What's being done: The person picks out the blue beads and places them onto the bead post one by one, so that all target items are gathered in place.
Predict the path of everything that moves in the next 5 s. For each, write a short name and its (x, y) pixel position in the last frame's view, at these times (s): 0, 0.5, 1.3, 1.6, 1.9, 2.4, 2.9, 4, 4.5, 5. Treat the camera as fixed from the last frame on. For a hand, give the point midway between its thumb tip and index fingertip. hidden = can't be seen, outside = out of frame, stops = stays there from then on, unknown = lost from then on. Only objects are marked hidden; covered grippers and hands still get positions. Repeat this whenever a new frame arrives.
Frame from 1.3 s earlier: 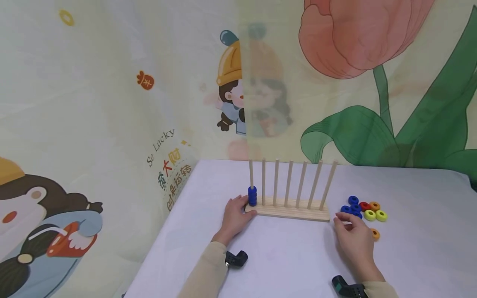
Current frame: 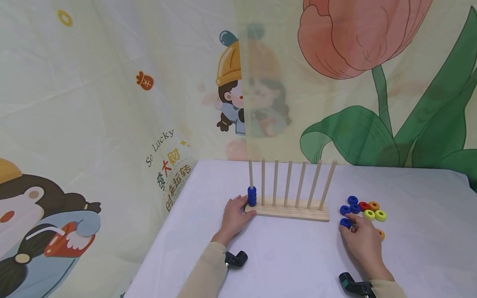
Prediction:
blue bead: (346, 223) (343, 221) (322, 218) (307, 212) (288, 199) (262, 169) (253, 156) (252, 185) stops
right hand: (345, 223) (342, 222) (320, 219) (305, 213) (285, 200) (258, 170) (249, 156) (255, 161) (291, 205) (330, 211)

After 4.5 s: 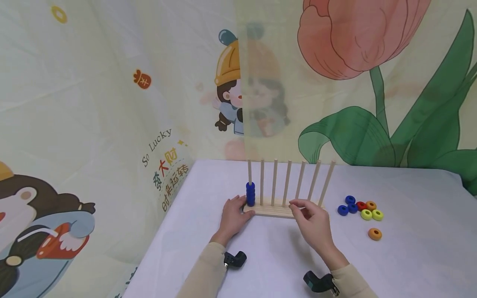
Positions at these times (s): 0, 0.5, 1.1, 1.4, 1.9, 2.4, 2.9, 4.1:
blue bead: (343, 210) (343, 210) (343, 211) (343, 210) (343, 213) (341, 215) (331, 216) (300, 210)
right hand: (290, 205) (328, 211) (346, 213) (344, 212) (342, 214) (342, 216) (329, 217) (296, 210)

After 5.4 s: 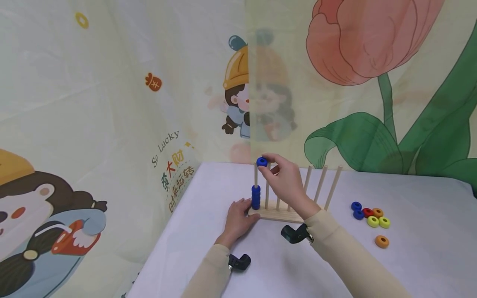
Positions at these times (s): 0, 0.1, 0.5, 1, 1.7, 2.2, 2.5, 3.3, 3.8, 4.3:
blue bead: (262, 162) (261, 161) (256, 159) (256, 184) stops
right hand: (259, 162) (258, 162) (253, 158) (254, 163) (294, 210) (322, 215) (343, 214) (358, 215) (358, 216) (357, 220)

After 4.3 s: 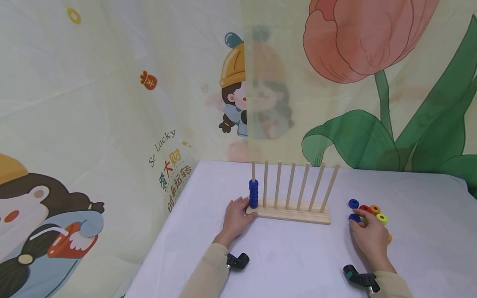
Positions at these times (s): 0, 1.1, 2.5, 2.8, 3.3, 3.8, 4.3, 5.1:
blue bead: (355, 218) (329, 219) (262, 172) (257, 161) (255, 158) (254, 178) stops
right hand: (354, 217) (326, 219) (259, 173) (254, 161) (250, 158) (252, 160) (270, 191) (312, 216)

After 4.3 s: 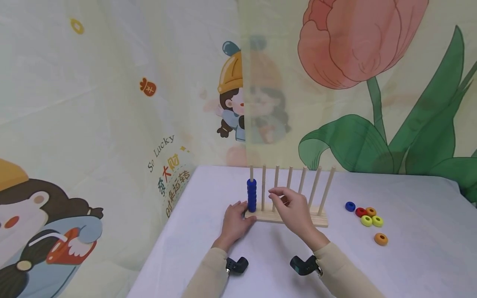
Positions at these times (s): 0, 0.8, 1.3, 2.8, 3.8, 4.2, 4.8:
blue bead: (350, 206) (350, 206) (350, 206) (341, 217) (323, 208) (295, 192) (262, 168)
right hand: (268, 194) (309, 218) (342, 213) (339, 218) (321, 207) (294, 192) (264, 170)

